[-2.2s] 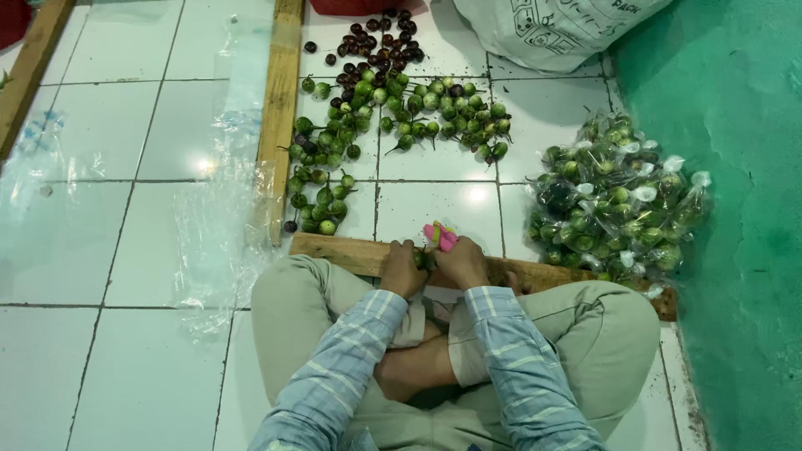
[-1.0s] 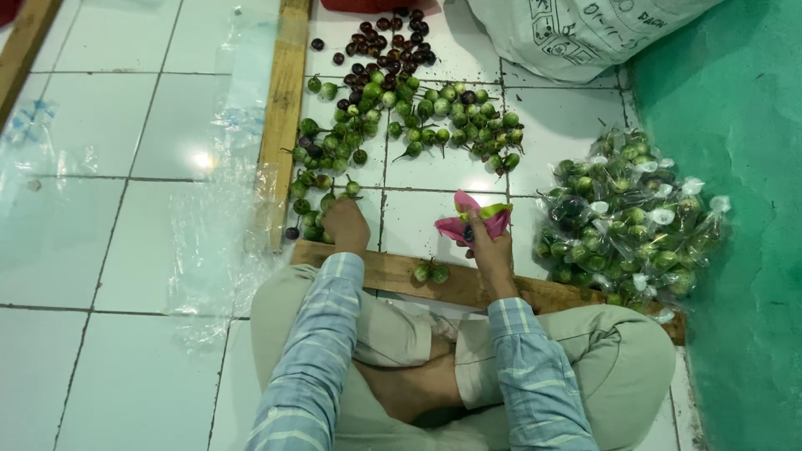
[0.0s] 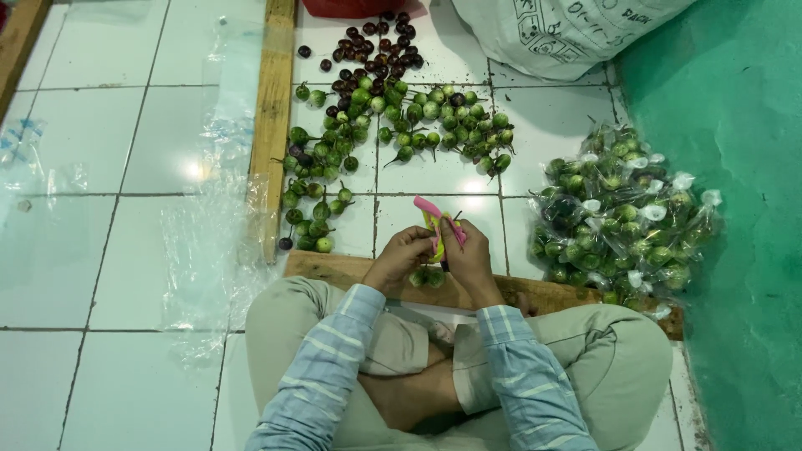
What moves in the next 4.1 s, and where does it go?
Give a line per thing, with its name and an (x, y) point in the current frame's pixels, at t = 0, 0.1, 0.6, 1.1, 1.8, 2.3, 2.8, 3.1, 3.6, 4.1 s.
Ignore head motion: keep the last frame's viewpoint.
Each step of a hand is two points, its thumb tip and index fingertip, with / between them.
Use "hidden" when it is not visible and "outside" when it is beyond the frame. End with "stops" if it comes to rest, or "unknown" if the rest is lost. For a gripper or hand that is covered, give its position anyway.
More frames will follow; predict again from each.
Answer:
pink cloth with yellow-green trim: (441, 224) (447, 226) (434, 229) (449, 219) (446, 216) (482, 208) (424, 233) (439, 224) (435, 230) (442, 226)
small round green eggplant: (429, 246) (429, 248) (422, 251) (417, 241) (423, 245) (417, 241) (412, 245) (414, 235) (417, 238) (423, 246)
left hand: (434, 242)/(434, 237) (437, 239)/(437, 232) (423, 231)/(427, 231) (419, 220)/(424, 221) (420, 217)/(430, 219) (409, 210)/(425, 227) (413, 223)/(417, 227) (411, 216)/(413, 224) (411, 219)/(415, 226) (423, 235)/(430, 225)
right hand: (441, 222)/(445, 241) (447, 219)/(446, 241) (428, 244)/(430, 216) (443, 222)/(446, 199) (436, 219)/(438, 213) (472, 205)/(474, 218) (413, 243)/(419, 225) (422, 231)/(424, 213) (423, 239)/(422, 227) (422, 232)/(427, 219)

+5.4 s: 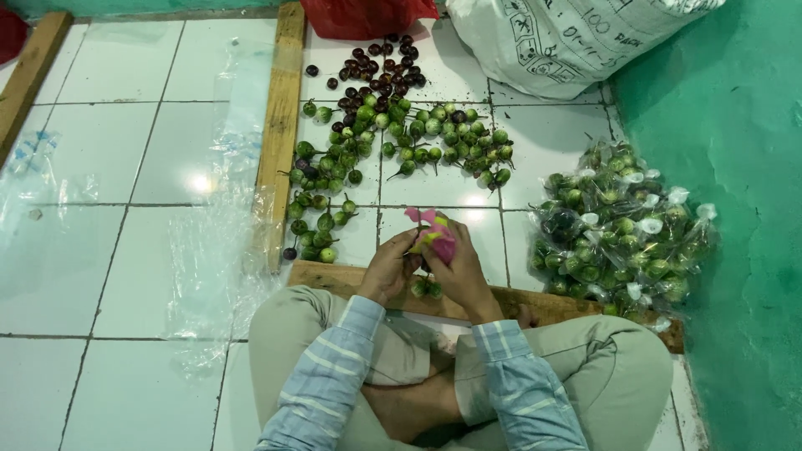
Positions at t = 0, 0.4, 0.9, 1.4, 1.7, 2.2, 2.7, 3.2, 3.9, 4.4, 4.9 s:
pink cloth with yellow-green trim: (436, 236) (436, 238) (459, 231) (453, 228) (434, 235) (468, 241) (459, 243) (467, 239) stops
small round green eggplant: (415, 259) (418, 258) (432, 258) (418, 249) (419, 262) (398, 279) (399, 284) (401, 286) stops
left hand: (417, 232)/(421, 236) (421, 234)/(425, 234) (441, 249)/(443, 246) (416, 236)/(425, 232) (425, 242)/(426, 240) (405, 271)/(394, 273) (403, 280)/(389, 283) (405, 282)/(392, 285) (351, 273)/(340, 271) (223, 283)/(213, 277) (224, 279)/(214, 272)
right hand: (424, 245)/(432, 213) (427, 242)/(438, 251) (431, 241)/(440, 237) (424, 251)/(452, 210) (432, 242)/(436, 250) (452, 254)/(476, 238) (444, 272)/(454, 259) (428, 295)/(434, 276) (368, 281)/(375, 269) (231, 286)/(236, 275) (228, 281)/(234, 273)

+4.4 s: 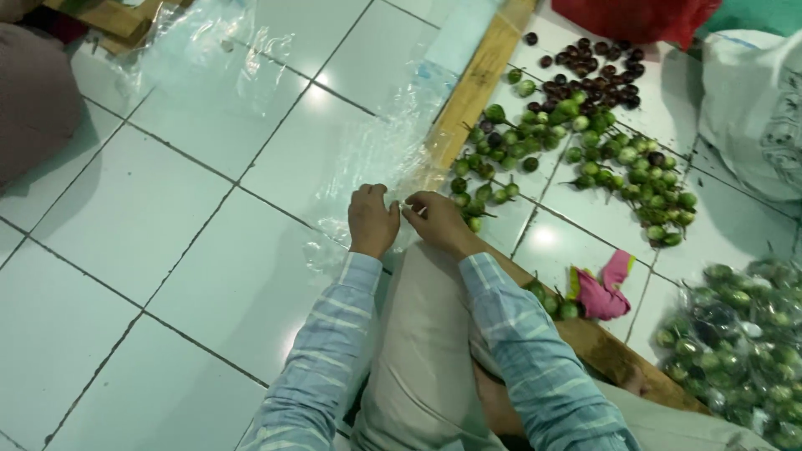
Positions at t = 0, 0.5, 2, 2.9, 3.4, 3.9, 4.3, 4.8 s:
small clear plastic bag: hidden (374, 196) (621, 247) (604, 257) (619, 261) (615, 263) (616, 262) (613, 250)
left hand: (394, 202)/(385, 192) (374, 195)/(367, 183) (602, 231)/(602, 224) (587, 239)/(589, 242) (626, 274)/(613, 246) (597, 254)/(606, 246) (611, 244)/(611, 245) (604, 235)/(601, 236)
right hand: (404, 210)/(407, 202) (385, 201)/(388, 195) (649, 274)/(653, 252) (642, 257)/(631, 256) (630, 255)/(621, 252) (642, 271)/(640, 259) (630, 264)/(636, 256) (560, 327)/(565, 303)

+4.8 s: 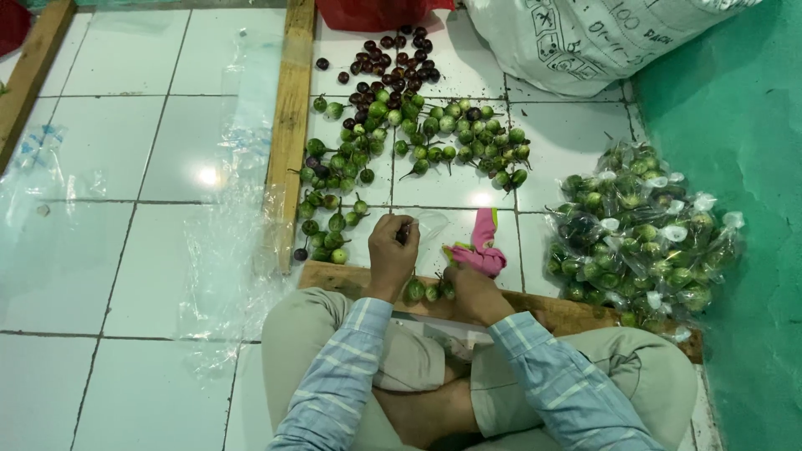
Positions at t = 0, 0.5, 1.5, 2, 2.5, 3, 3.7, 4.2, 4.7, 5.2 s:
small round green eggplant: (431, 293) (431, 293) (431, 293) (431, 293) (429, 288) (461, 259) (440, 236) hidden hidden hidden
small round green eggplant: (449, 291) (472, 236) (451, 244) (435, 240) hidden hidden hidden hidden hidden hidden
small round green eggplant: (415, 291) (415, 291) (415, 291) (415, 291) (415, 291) (415, 291) (415, 291) (415, 291) (425, 284) (438, 276)
small clear plastic bag: (429, 231) (430, 230) (450, 250) (436, 247) (434, 242) (435, 244) (437, 248) (434, 246) (434, 244) (428, 240)
left hand: (413, 222)/(413, 224) (416, 224)/(417, 212) (438, 236)/(443, 234) (420, 226)/(426, 224) (415, 227)/(420, 227) (427, 233)/(432, 227) (431, 233)/(437, 231) (421, 223)/(428, 219) (420, 227)/(423, 224) (412, 226)/(415, 223)
right hand: (445, 312)/(444, 286) (474, 230)/(470, 252) (460, 238)/(469, 250) (455, 241)/(450, 235) (430, 302)/(428, 279) (461, 268)/(446, 252) (435, 241)/(442, 230) (445, 229)/(456, 236) (422, 296)/(420, 290) (437, 293)/(429, 271)

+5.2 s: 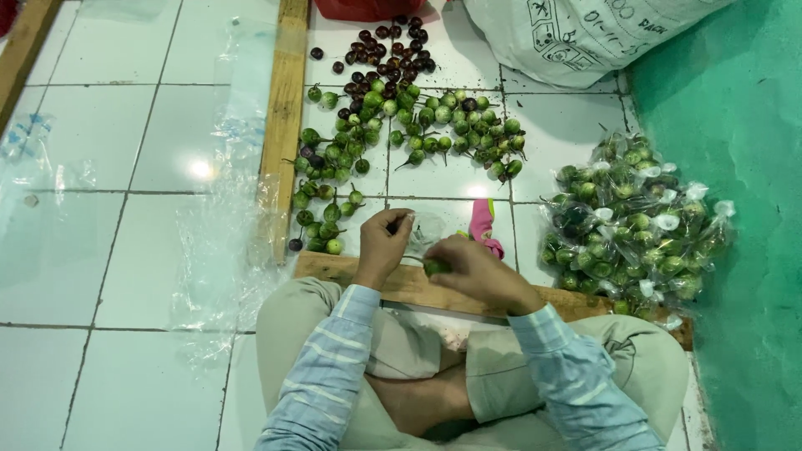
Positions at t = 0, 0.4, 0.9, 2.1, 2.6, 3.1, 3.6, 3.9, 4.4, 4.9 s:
small round green eggplant: (436, 267) (446, 225) (425, 230) hidden hidden hidden hidden hidden hidden hidden
small clear plastic bag: (426, 232) (424, 234) (421, 240) (432, 242) (429, 243) (430, 250) (448, 259) (447, 250) (439, 254) (470, 256)
left hand: (410, 217)/(412, 214) (416, 219)/(421, 218) (417, 217)/(424, 219) (429, 242)/(431, 232) (417, 238)/(417, 233) (415, 248)/(416, 244) (431, 231)/(430, 232) (429, 224)/(430, 220) (457, 276)/(451, 233) (453, 270)/(466, 277)
right hand: (435, 284)/(427, 262) (439, 236)/(444, 213) (426, 232)/(423, 220) (441, 232)/(436, 230) (443, 250)/(436, 237) (445, 247)/(438, 236) (469, 229)/(466, 226) (435, 274)/(446, 239) (458, 248)/(457, 254) (502, 219)/(524, 238)

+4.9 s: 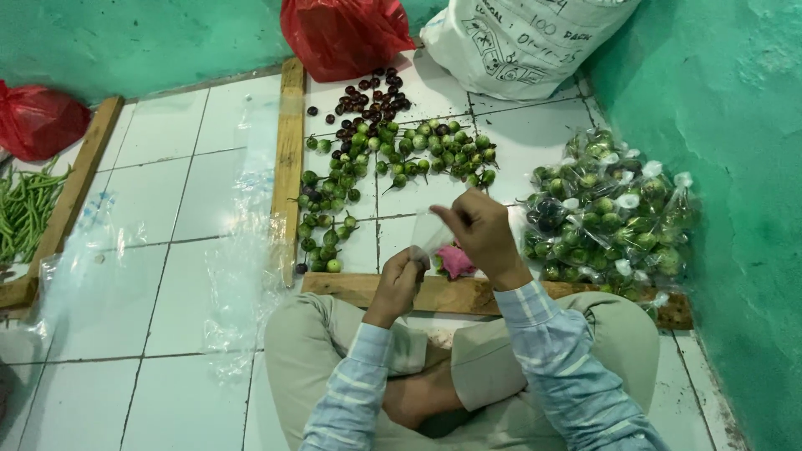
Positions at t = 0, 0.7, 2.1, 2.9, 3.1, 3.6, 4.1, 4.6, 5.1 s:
small clear plastic bag: (421, 248) (398, 299) (399, 262) (406, 263) (406, 265) (406, 273) (441, 246) (578, 239) (582, 247)
left hand: (417, 265)/(429, 270) (407, 291)/(407, 299) (397, 261)/(399, 249) (406, 259)/(407, 259) (408, 259)/(409, 260) (402, 259)/(407, 247) (436, 262)/(435, 246) (568, 254)/(561, 239) (576, 272)/(573, 244)
right hand: (432, 209)/(456, 224) (422, 291)/(424, 300) (410, 267)/(399, 253) (416, 265)/(412, 238) (415, 263)/(416, 238) (410, 280)/(404, 244) (443, 256)/(442, 232) (571, 246)/(594, 231) (589, 249)/(609, 249)

